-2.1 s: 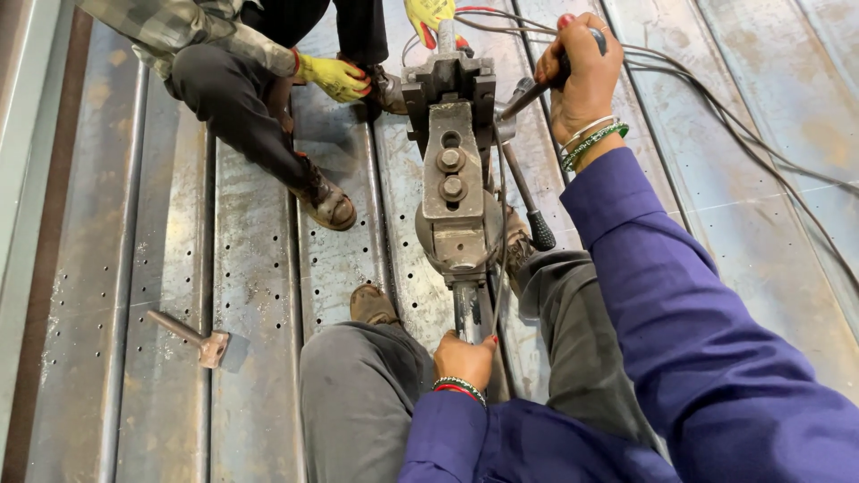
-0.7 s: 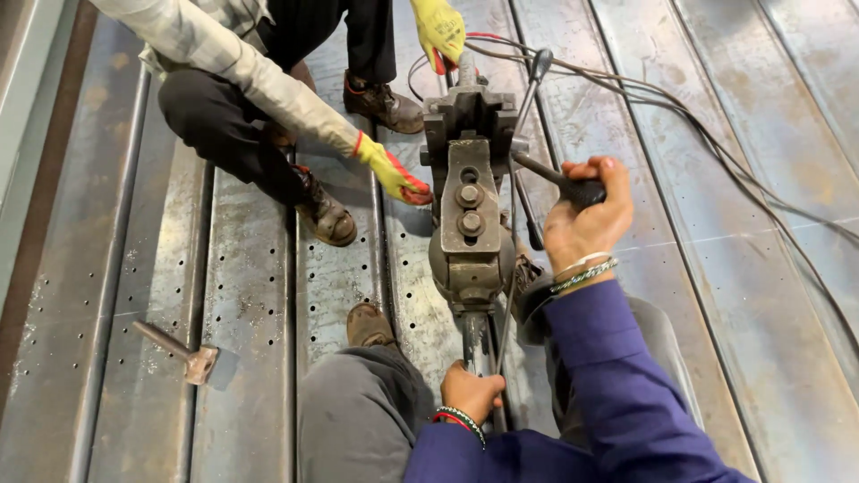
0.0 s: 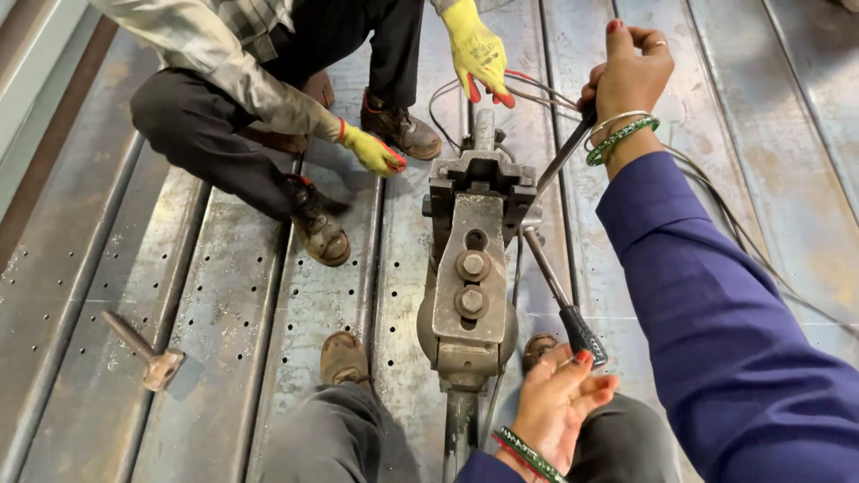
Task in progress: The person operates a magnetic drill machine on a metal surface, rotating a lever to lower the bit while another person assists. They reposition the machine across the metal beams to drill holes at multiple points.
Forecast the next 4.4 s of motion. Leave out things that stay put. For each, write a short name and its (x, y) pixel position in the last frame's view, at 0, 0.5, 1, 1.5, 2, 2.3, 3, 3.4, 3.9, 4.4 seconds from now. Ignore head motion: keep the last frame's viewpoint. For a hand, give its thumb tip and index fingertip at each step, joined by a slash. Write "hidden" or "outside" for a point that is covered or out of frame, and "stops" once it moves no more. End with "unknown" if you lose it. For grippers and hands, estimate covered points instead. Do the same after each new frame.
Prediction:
left hand: (584, 358)/(580, 351) (599, 394)/(589, 359) outside/(451, 452) (445, 469)/(428, 450) (457, 475)/(439, 461) (461, 476)/(441, 456) outside/(449, 463) (466, 467)/(452, 455) (474, 472)/(455, 459) (466, 464)/(448, 451)
right hand: (616, 19)/(616, 35) (544, 311)/(528, 299) (556, 306)/(552, 282) (555, 313)/(555, 284) (565, 313)/(563, 286) (570, 313)/(566, 287) (565, 314)/(562, 285) (543, 318)/(548, 286) (546, 316)/(552, 283) (538, 315)/(544, 284)

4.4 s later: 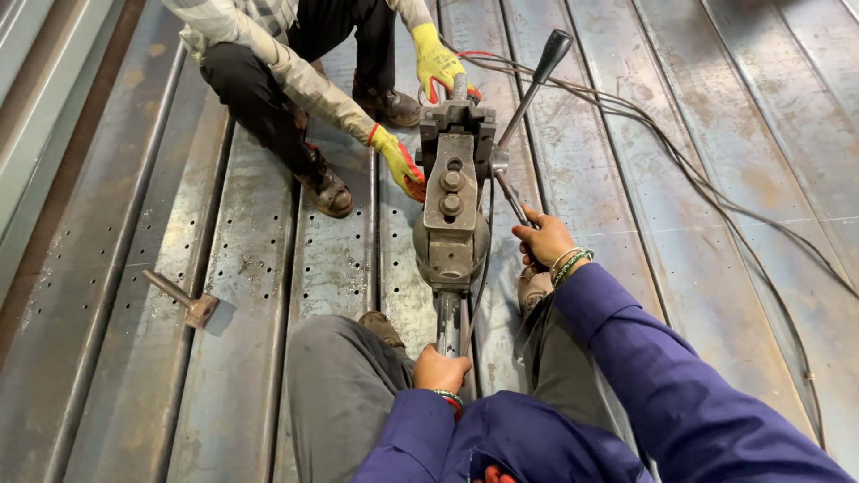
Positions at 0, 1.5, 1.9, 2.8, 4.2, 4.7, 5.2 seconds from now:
grey magnetic drill machine: (454, 197) (446, 198) (446, 194) (465, 190) (441, 188) stops
left hand: (462, 362)/(446, 358) (450, 366)/(433, 354) (460, 357)/(436, 350) (472, 350)/(455, 349) (454, 347)/(432, 355) stops
right hand: (515, 231)/(519, 209) (612, 58)/(623, 50) (573, 16)/(546, 25) (581, 26)/(583, 44) (548, 17)/(543, 47) (543, 22)/(541, 50) (550, 27)/(539, 52)

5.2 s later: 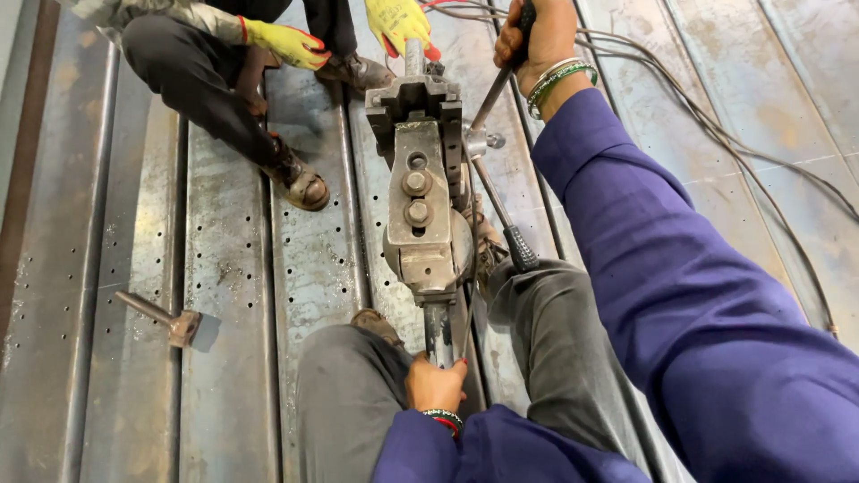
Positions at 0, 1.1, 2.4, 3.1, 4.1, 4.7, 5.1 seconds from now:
right hand: outside/(520, 15) outside/(534, 22) outside/(532, 24) outside/(533, 27) outside/(531, 28) outside/(535, 29) (544, 1)/(535, 31)

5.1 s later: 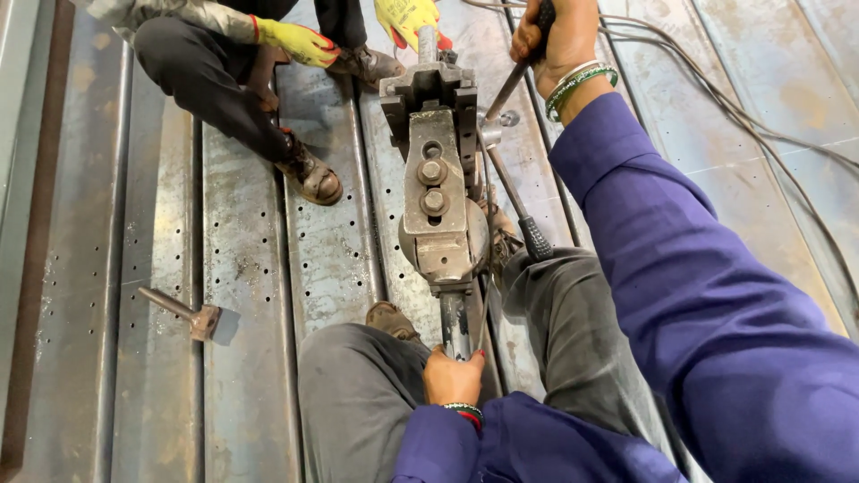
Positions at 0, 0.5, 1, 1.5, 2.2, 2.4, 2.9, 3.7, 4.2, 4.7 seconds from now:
right hand: outside/(538, 16) outside/(538, 17) outside/(539, 24) outside/(541, 26) outside/(543, 30) outside/(542, 31) outside/(546, 33) (551, 7)/(547, 39) stops

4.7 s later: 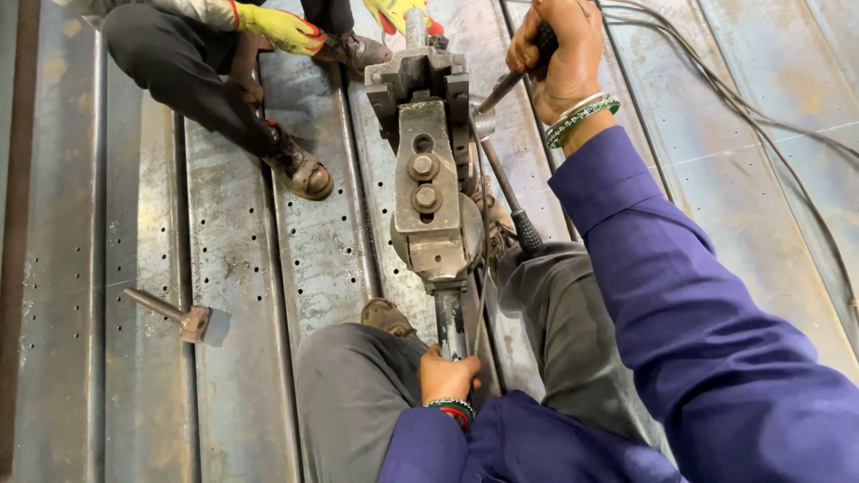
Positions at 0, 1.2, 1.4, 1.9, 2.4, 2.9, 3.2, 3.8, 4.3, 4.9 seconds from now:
grey magnetic drill machine: (428, 176) (430, 176) (429, 178) (428, 177) (429, 175) (431, 175) (430, 176) (432, 182) (433, 215) (443, 209)
left hand: (473, 361)/(439, 344) (475, 358)/(439, 346) (476, 358)/(442, 344) (476, 357)/(443, 343) (477, 356)/(441, 343) (478, 357)/(447, 344) (478, 356)/(454, 347) (481, 353)/(434, 330) (606, 261)/(587, 242) (540, 390)/(507, 368)
right hand: outside/(542, 32) (545, 9)/(543, 42) (544, 11)/(541, 44) (544, 10)/(541, 46) (546, 12)/(543, 44) (547, 14)/(546, 47) (547, 22)/(546, 53) (585, 123)/(568, 133) outside (537, 211)/(516, 206)

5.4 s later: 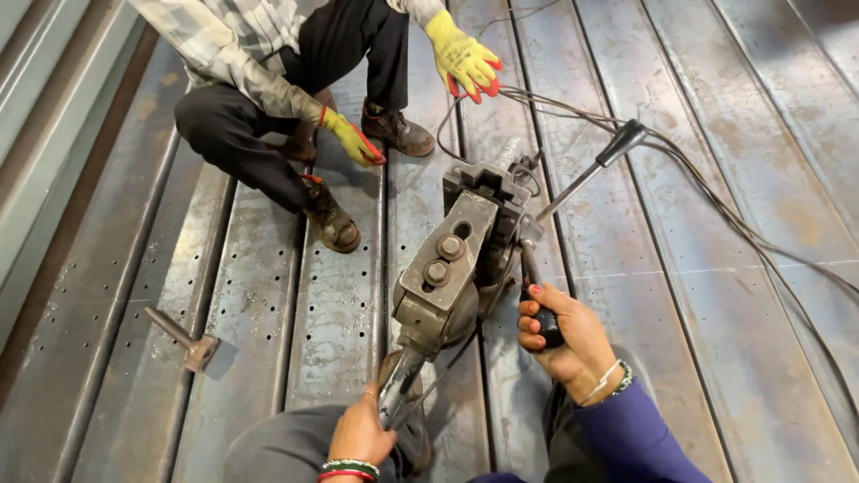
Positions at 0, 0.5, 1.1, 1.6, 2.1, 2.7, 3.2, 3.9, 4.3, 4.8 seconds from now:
grey magnetic drill machine: (459, 262) (502, 222) (476, 220) (477, 212) (464, 210) (466, 205) (469, 209) (471, 197) (483, 193) (452, 280)
left hand: (385, 426)/(371, 382) (498, 412)/(465, 374) (452, 413)/(428, 374) (468, 402)/(437, 360) (459, 387)/(449, 373) (474, 377)/(463, 363) (470, 388)/(463, 376) (463, 360)/(443, 349) (491, 349)/(466, 343) (506, 342)/(479, 339)
right hand: (535, 286)/(536, 290) (591, 219)/(579, 223) (564, 235)/(563, 241) (557, 219)/(558, 212) (545, 217)/(542, 204) (540, 226)/(538, 205) (536, 252)/(538, 218) (534, 264)/(539, 229) (607, 271)/(610, 241) (621, 297)/(617, 290)

